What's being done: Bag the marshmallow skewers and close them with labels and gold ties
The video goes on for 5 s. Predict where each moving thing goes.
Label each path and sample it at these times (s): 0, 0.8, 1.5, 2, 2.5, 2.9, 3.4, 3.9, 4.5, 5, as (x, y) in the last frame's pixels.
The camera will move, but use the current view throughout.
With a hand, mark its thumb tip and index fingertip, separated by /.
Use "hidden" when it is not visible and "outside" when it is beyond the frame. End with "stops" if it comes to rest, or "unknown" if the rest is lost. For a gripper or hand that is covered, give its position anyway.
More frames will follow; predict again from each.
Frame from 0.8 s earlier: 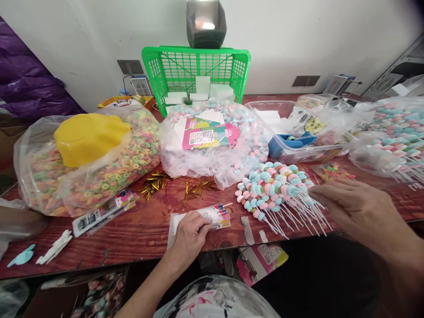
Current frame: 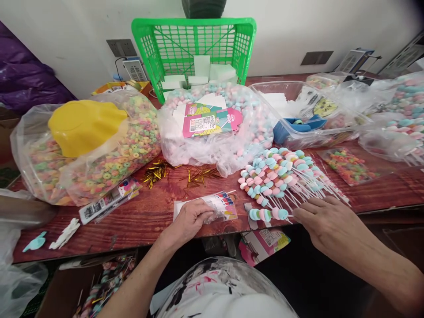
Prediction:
pastel marshmallow skewer: (268, 215) (256, 214) (253, 219) (239, 212) (243, 207) (239, 218) (237, 217) (236, 213) (237, 217) (235, 220)
clear printed candy sleeve: (211, 209) (209, 212) (209, 211) (209, 211) (211, 211) (213, 216) (212, 215) (219, 216) (226, 221) (225, 227)
left hand: (213, 213)/(215, 219) (213, 213)/(214, 214) (215, 214)/(216, 214) (217, 216)/(217, 216) (216, 219)/(214, 220) (217, 222)/(212, 224) (217, 221)/(213, 220) (231, 222)/(223, 215) (242, 230)/(228, 221) (243, 242)/(233, 229)
right hand: (309, 217)/(304, 227) (292, 229)/(286, 227) (286, 232)/(277, 228) (277, 212)/(265, 213) (281, 208)/(266, 205) (274, 208)/(263, 213) (274, 210)/(261, 213) (276, 212)/(260, 213) (275, 216)/(262, 217) (272, 213)/(263, 215)

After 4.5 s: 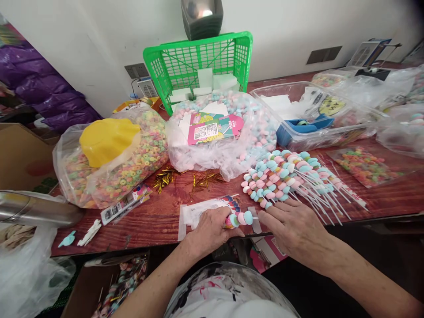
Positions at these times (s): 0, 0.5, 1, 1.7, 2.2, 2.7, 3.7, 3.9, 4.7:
pastel marshmallow skewer: (237, 219) (234, 222) (237, 225) (232, 229) (228, 232) (222, 217) (222, 250) (217, 248) hidden
clear printed candy sleeve: (227, 223) (226, 229) (231, 234) (229, 233) (228, 232) (224, 216) (222, 250) (217, 248) hidden
left hand: (244, 233)/(230, 224) (244, 244)/(234, 231) (255, 260)/(249, 229) (254, 248)/(255, 209) (240, 216)/(243, 219) (225, 204)/(229, 206) (238, 226)/(238, 240) (234, 224)/(230, 239) (189, 233)/(190, 245)
right hand: (272, 218)/(260, 219) (266, 214)/(259, 217) (269, 210)/(267, 214) (250, 239)/(245, 236) (259, 208)/(252, 215) (238, 209)/(236, 198) (233, 219)/(239, 225) (242, 213)/(237, 209) (196, 218)/(202, 227)

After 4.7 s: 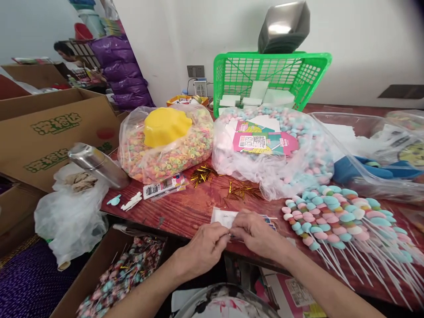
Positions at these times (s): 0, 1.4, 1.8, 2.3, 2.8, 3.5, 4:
pastel marshmallow skewer: hidden (247, 237) (239, 225) (235, 240) (249, 248) (263, 248) (270, 299)
clear printed candy sleeve: hidden (247, 237) (239, 225) (235, 240) (249, 248) (263, 248) (270, 299)
gold twist tie: hidden hidden hidden hidden (256, 220) (264, 226) (308, 288)
left hand: (229, 238)/(227, 251) (264, 209)/(262, 215) (251, 205)/(247, 210) (248, 218)/(244, 223) (266, 227)/(266, 235) (277, 237)/(273, 246) (306, 314)/(302, 313)
right hand: (235, 225)/(240, 237) (266, 213)/(251, 204) (274, 230)/(269, 235) (266, 232)/(262, 237) (275, 235)/(257, 223) (277, 240)/(274, 249) outside/(298, 313)

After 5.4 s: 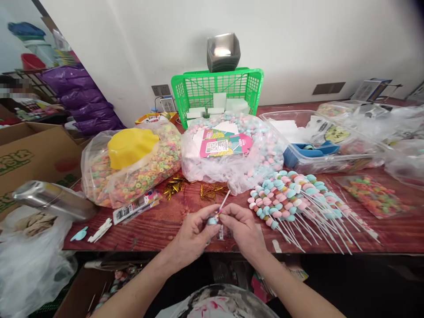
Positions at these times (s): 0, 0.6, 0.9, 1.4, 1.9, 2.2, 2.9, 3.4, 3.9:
pastel marshmallow skewer: hidden hidden hidden (299, 194) (272, 227) (261, 225) (262, 228) (267, 229) (266, 229)
clear printed candy sleeve: hidden (212, 218) (213, 220) (213, 219) (213, 221) (212, 221) (217, 229) (217, 220) (219, 217)
stack of clear printed sleeves: (221, 230) (221, 230) (221, 230) (221, 230) (221, 230) (221, 230) (221, 230) (212, 217) (213, 216)
left hand: (224, 226)/(226, 207) (217, 247)/(223, 244) (228, 231)/(235, 226) (225, 229)/(236, 217) (227, 230)/(233, 227) (225, 235)/(232, 229) (215, 242)/(229, 234) (217, 227)/(230, 220) (221, 219)/(225, 224)
right hand: (218, 216)/(220, 225) (229, 232)/(225, 237) (315, 204)/(312, 201) (315, 195)/(315, 196) (309, 226)/(299, 230) (283, 216)/(280, 224) (282, 227)/(277, 228) (288, 228)/(281, 227) (286, 227)/(281, 228)

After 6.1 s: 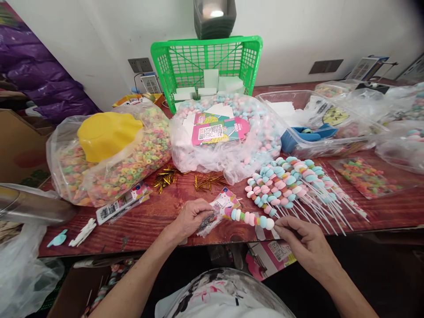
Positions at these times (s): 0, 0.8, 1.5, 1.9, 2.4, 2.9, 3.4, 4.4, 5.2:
pastel marshmallow skewer: (250, 218) (250, 219) (242, 217) (243, 228) (239, 245) (237, 237) (235, 248) hidden (141, 253)
clear printed candy sleeve: (212, 221) (213, 220) (218, 218) (233, 231) (238, 245) (237, 237) (235, 248) hidden (141, 253)
left hand: (213, 212)/(215, 217) (212, 211)/(215, 216) (217, 213)/(222, 213) (257, 252)/(246, 237) (269, 225)/(258, 234) (242, 198)/(248, 210) (245, 226)/(242, 239) (215, 231)/(217, 240) (148, 229)/(156, 233)
right hand: (277, 226)/(274, 233) (277, 234)/(274, 237) (268, 223)/(263, 225) (276, 223)/(271, 230) (278, 214)/(277, 225) (240, 221)/(239, 222) (249, 219)/(238, 221) (228, 220)/(218, 224) (193, 196)/(194, 201)

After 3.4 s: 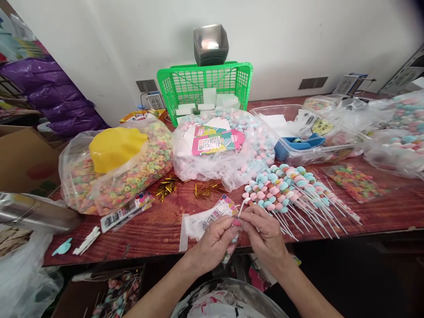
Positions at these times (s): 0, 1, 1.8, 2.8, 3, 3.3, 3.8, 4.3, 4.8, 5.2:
pastel marshmallow skewer: (231, 247) hidden (143, 257) (165, 253) (154, 258) (169, 250) (190, 240) (191, 236) (206, 233) (202, 262)
clear printed candy sleeve: (231, 247) hidden (143, 257) (165, 253) (154, 258) (169, 250) (190, 240) (191, 236) (206, 233) (202, 262)
gold twist tie: hidden hidden hidden hidden (191, 197) (196, 194) (190, 213) (196, 212) (209, 231) (223, 250)
left hand: (240, 226)/(237, 240) (213, 234)/(215, 243) (151, 233)/(158, 238) (167, 225)/(169, 229) (161, 228)/(164, 232) (178, 221)/(181, 226) (197, 216)/(198, 221) (200, 213)/(199, 222) (218, 224)/(216, 235) (228, 267)/(224, 263)
right hand: (243, 220)/(233, 222) (225, 223)/(216, 227) (193, 203)/(194, 208) (190, 206)/(189, 208) (193, 203)/(192, 206) (201, 195)/(200, 197) (205, 215)/(193, 216) (207, 217)/(205, 211) (218, 226)/(222, 234) (239, 267)/(227, 271)

